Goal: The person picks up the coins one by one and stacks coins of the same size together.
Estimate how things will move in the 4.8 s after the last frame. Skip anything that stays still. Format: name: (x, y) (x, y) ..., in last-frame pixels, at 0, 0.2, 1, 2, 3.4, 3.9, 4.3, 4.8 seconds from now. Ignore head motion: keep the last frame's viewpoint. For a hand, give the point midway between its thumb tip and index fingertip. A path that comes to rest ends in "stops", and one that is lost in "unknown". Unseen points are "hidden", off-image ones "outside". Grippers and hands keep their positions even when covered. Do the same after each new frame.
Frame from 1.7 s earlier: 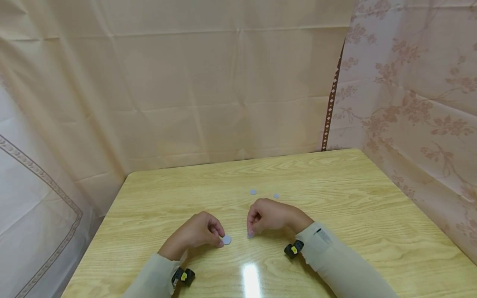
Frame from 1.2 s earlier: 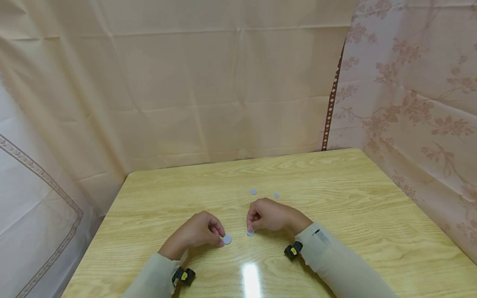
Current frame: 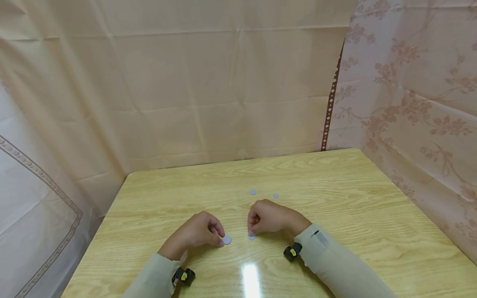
left hand: (224, 241) (224, 241) (224, 241) (224, 241) (223, 241) (223, 241) (223, 241) (224, 224)

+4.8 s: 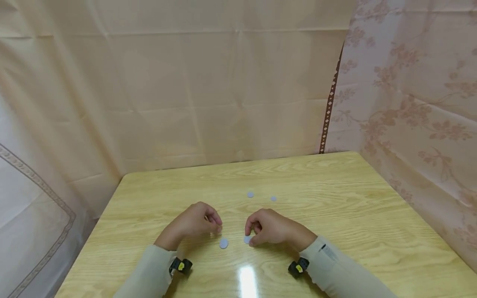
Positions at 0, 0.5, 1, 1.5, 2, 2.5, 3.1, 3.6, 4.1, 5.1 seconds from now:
medium silver coin: (250, 195) (250, 195) (250, 195) (250, 195) (252, 196) (251, 195) (252, 195) (251, 190) (247, 192) (242, 203)
left hand: (220, 228) (231, 206) (243, 199) (250, 198) (252, 195) (252, 196) (253, 196) (253, 192) (250, 193) (239, 197)

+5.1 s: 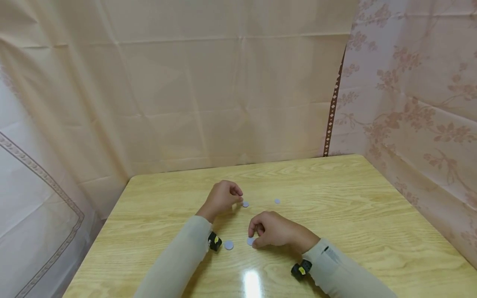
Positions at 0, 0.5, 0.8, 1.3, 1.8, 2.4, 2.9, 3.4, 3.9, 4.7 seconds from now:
medium silver coin: (245, 204) (246, 204) (246, 204) (246, 204) (245, 201) (244, 202) (241, 207) (242, 217) (246, 231) (249, 239)
left hand: (243, 198) (246, 205) (246, 205) (245, 205) (247, 203) (243, 201) (240, 206) (241, 216) (242, 227) (245, 234)

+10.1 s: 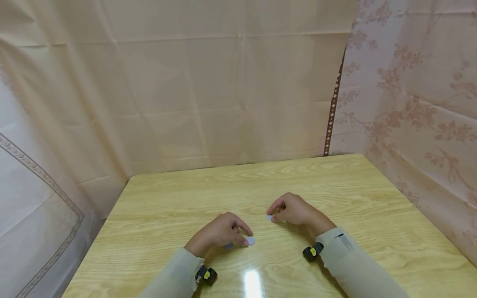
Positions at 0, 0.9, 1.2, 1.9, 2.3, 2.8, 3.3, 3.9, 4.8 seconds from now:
small silver coin: (270, 218) (271, 218) (272, 219) (274, 220) (274, 226) (272, 233) (271, 236) stops
right hand: (270, 217) (271, 218) (274, 219) (276, 219) (276, 223) (273, 231) (272, 235) stops

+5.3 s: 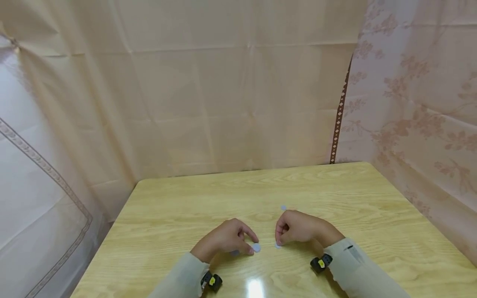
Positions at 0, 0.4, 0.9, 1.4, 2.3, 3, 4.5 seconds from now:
left hand: (257, 248) (257, 248) (257, 247) (257, 248) (272, 224) (273, 207) (284, 208)

